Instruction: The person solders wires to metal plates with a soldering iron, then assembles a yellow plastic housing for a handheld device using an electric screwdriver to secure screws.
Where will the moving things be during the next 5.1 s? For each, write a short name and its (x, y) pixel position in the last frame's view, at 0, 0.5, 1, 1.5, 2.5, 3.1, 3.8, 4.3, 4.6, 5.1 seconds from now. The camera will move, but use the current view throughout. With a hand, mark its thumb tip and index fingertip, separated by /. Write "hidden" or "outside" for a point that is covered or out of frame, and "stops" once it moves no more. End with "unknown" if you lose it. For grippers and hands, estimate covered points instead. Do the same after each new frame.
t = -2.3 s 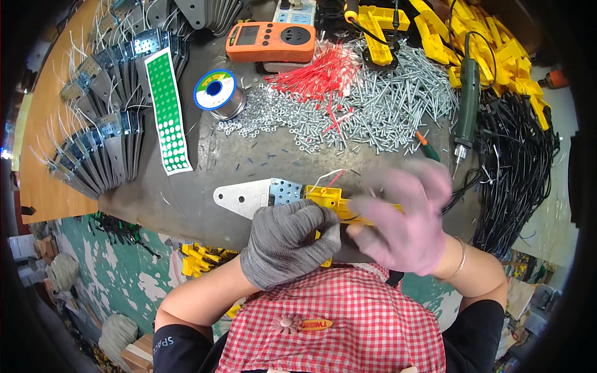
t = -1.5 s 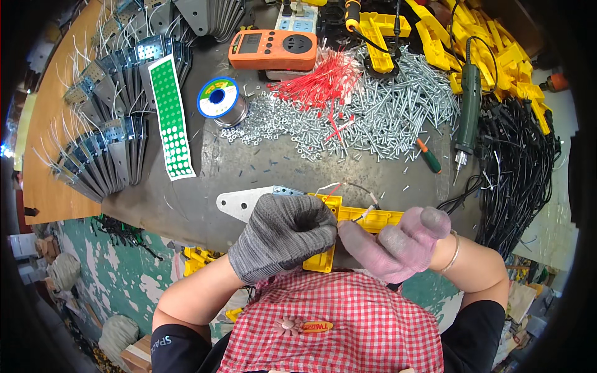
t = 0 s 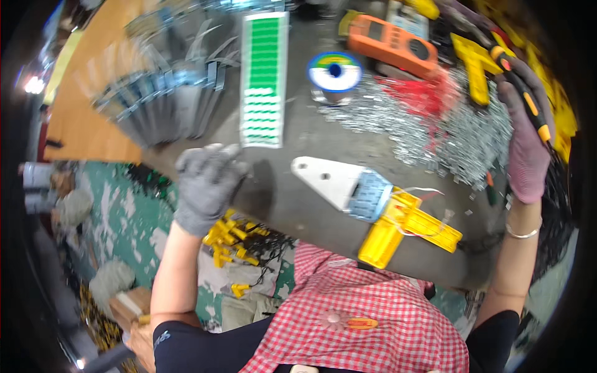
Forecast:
yellow housing with metal plate: (390, 208) (390, 208) (390, 208) (390, 208) (390, 208) (390, 208) (380, 213) (396, 220) (393, 223) (394, 225)
soldering iron: (524, 98) (495, 120) (472, 121) (476, 122) (465, 156) (482, 149) (473, 42) (468, 42) stops
green dot sticker sheet: (263, 80) (345, 122) (356, 118) (353, 131) (340, 136) (315, 116) (303, 120) stops
spool of solder wire: (335, 77) (337, 78) (337, 75) (349, 79) (346, 81) (339, 74) stops
left hand: (242, 182)/(249, 171) (410, 199)/(414, 190) (417, 197)/(426, 188) (412, 207)/(423, 198) (396, 232)/(403, 226) (322, 191)/(325, 170) (366, 238)/(386, 193) (404, 203)/(407, 194) (394, 205)/(401, 197) (400, 211)/(403, 201)
right hand: (511, 85)/(510, 60) (497, 108)/(492, 96) (477, 96)/(466, 103) (478, 106)/(470, 96) (467, 126)/(454, 129) (488, 126)/(478, 126) (472, 63)/(475, 44) (438, 216)/(436, 212) (434, 210)/(432, 207) (427, 211)/(423, 207)

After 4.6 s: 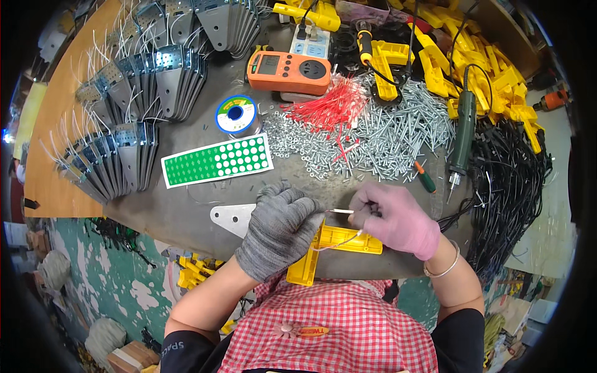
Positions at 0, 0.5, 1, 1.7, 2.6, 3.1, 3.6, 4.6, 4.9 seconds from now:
yellow housing with metal plate: (317, 234) (318, 235) (316, 236) (318, 238) (309, 229) (305, 228) (306, 229) (299, 229) (302, 227)
left hand: (316, 217)/(320, 208) (321, 222)/(320, 212) (317, 223)/(320, 212) (318, 228)/(321, 217) (317, 254)/(321, 241) (316, 255)/(320, 242) (319, 257)/(318, 243) (303, 269)/(317, 254) (304, 270)/(317, 256)
right hand: (355, 213)/(356, 210) (348, 216)/(344, 213) (345, 217)/(344, 214) (359, 241)/(356, 234) (351, 244)/(349, 239) (347, 245)/(344, 241) (348, 248)/(347, 243) (328, 246)/(326, 239) (325, 242)/(325, 238)

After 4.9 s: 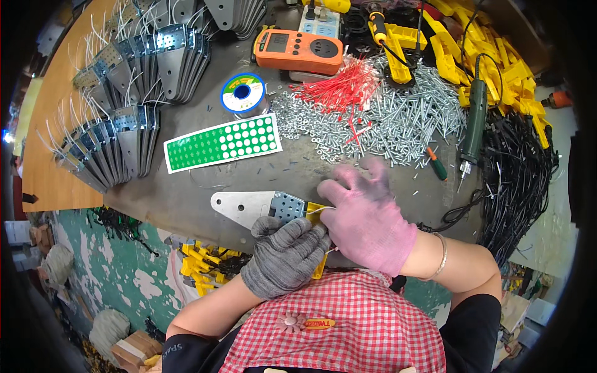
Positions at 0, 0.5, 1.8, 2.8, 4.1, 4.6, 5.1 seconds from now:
yellow housing with metal plate: (312, 213) (315, 215) (237, 215) (237, 215) (357, 208) (315, 208) (314, 206)
small green and orange screwdriver: (436, 164) (420, 172) hidden (421, 166) stops
left hand: (312, 258)/(327, 243) (316, 254)/(326, 242) (395, 257)/(403, 199) (365, 213)/(358, 153) (340, 224)/(344, 215) (317, 263)/(326, 249) (320, 261)/(325, 246)
right hand: (336, 229)/(335, 224) (426, 208)/(422, 179) (322, 284)/(325, 278) (425, 218)/(427, 211) (376, 220)/(376, 216) (348, 217)/(353, 209) (343, 215)/(341, 209)

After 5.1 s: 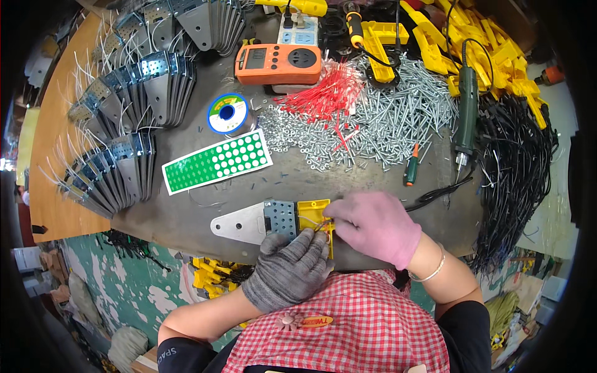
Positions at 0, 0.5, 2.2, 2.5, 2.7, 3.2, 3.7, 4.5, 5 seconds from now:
yellow housing with metal plate: (307, 216) (306, 215) (305, 211) (306, 213) (306, 213) (301, 218) (296, 216) (292, 226) (292, 226)
yellow housing cover: (381, 45) (381, 45) (419, 178) (460, 210) (418, 253) (323, 226) (320, 226) stops
left hand: (321, 266)/(324, 252) (327, 266)/(325, 250) (322, 260)/(320, 246) (323, 264)/(322, 249) (320, 265)/(321, 251) (310, 234)/(304, 198) (310, 228)/(303, 190) (326, 171)/(319, 164) (303, 268)/(306, 249)
right hand: (339, 222)/(336, 215) (341, 219)/(335, 211) (439, 174)/(438, 151) (412, 212)/(424, 187) (384, 239)/(396, 212) (352, 228)/(359, 206) (351, 187)/(366, 180) (360, 171)/(359, 166) (322, 199)/(318, 194)

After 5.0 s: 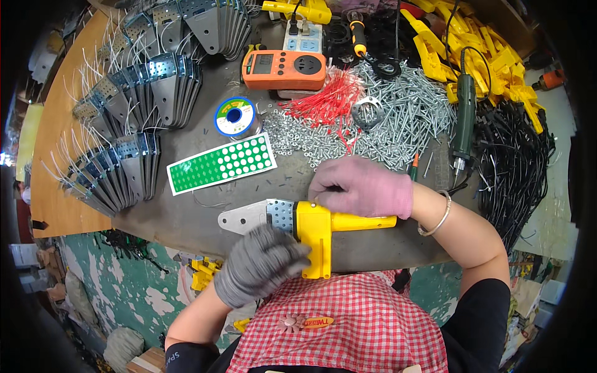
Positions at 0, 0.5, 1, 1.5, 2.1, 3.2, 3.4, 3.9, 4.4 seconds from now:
yellow housing with metal plate: (291, 217) (291, 217) (291, 217) (291, 217) (254, 216) (304, 224) (316, 227) (320, 223) (327, 226)
yellow housing cover: (320, 232) (317, 228) (326, 239) (326, 239) (327, 257) (342, 224) (342, 233) (349, 221) (349, 226)
left hand: (304, 268)/(308, 249) (304, 290)/(307, 274) (355, 174)/(348, 168) (371, 199)/(367, 188) (357, 232)/(377, 208) (350, 183)/(356, 174) (344, 208)/(359, 190) (351, 206)/(365, 189) (365, 203)/(358, 192)
right hand: (324, 201)/(319, 196) (329, 283)/(333, 276) (348, 258)/(351, 251) (398, 186)/(396, 177) (380, 243)/(378, 231) (369, 228)/(367, 217) (368, 225)/(371, 214) (349, 238)/(352, 225) (458, 126)/(479, 109)

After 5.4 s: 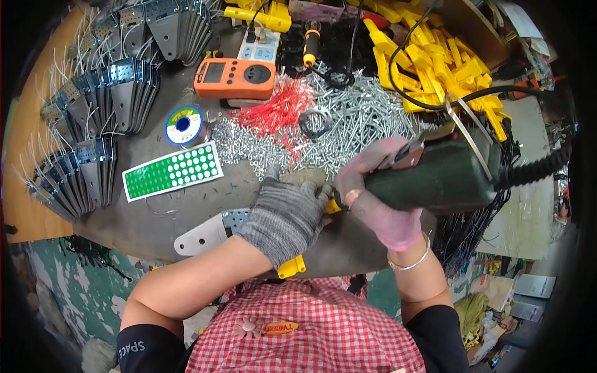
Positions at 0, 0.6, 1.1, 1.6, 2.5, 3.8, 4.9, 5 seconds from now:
yellow housing with metal plate: (247, 223) (246, 223) (250, 220) (253, 222) (268, 226) (264, 230) stops
yellow housing cover: (292, 261) (292, 263) (295, 255) (282, 228) (288, 238) stops
dark green electric screwdriver: (429, 181) (434, 214) (432, 300) (370, 325) (430, 277) (384, 181) stops
left hand: (324, 217)/(316, 191) (330, 218)/(319, 194) (325, 212)/(323, 190) (264, 232)/(248, 207) (279, 234)/(272, 201) (267, 248)/(268, 206) (242, 225)/(235, 216) (244, 226)/(237, 217)
right hand: (340, 192)/(361, 167) (346, 220)/(371, 188) (342, 276)/(362, 256) (293, 299)/(304, 285) (282, 256)/(294, 243) (411, 166)/(400, 155) stops

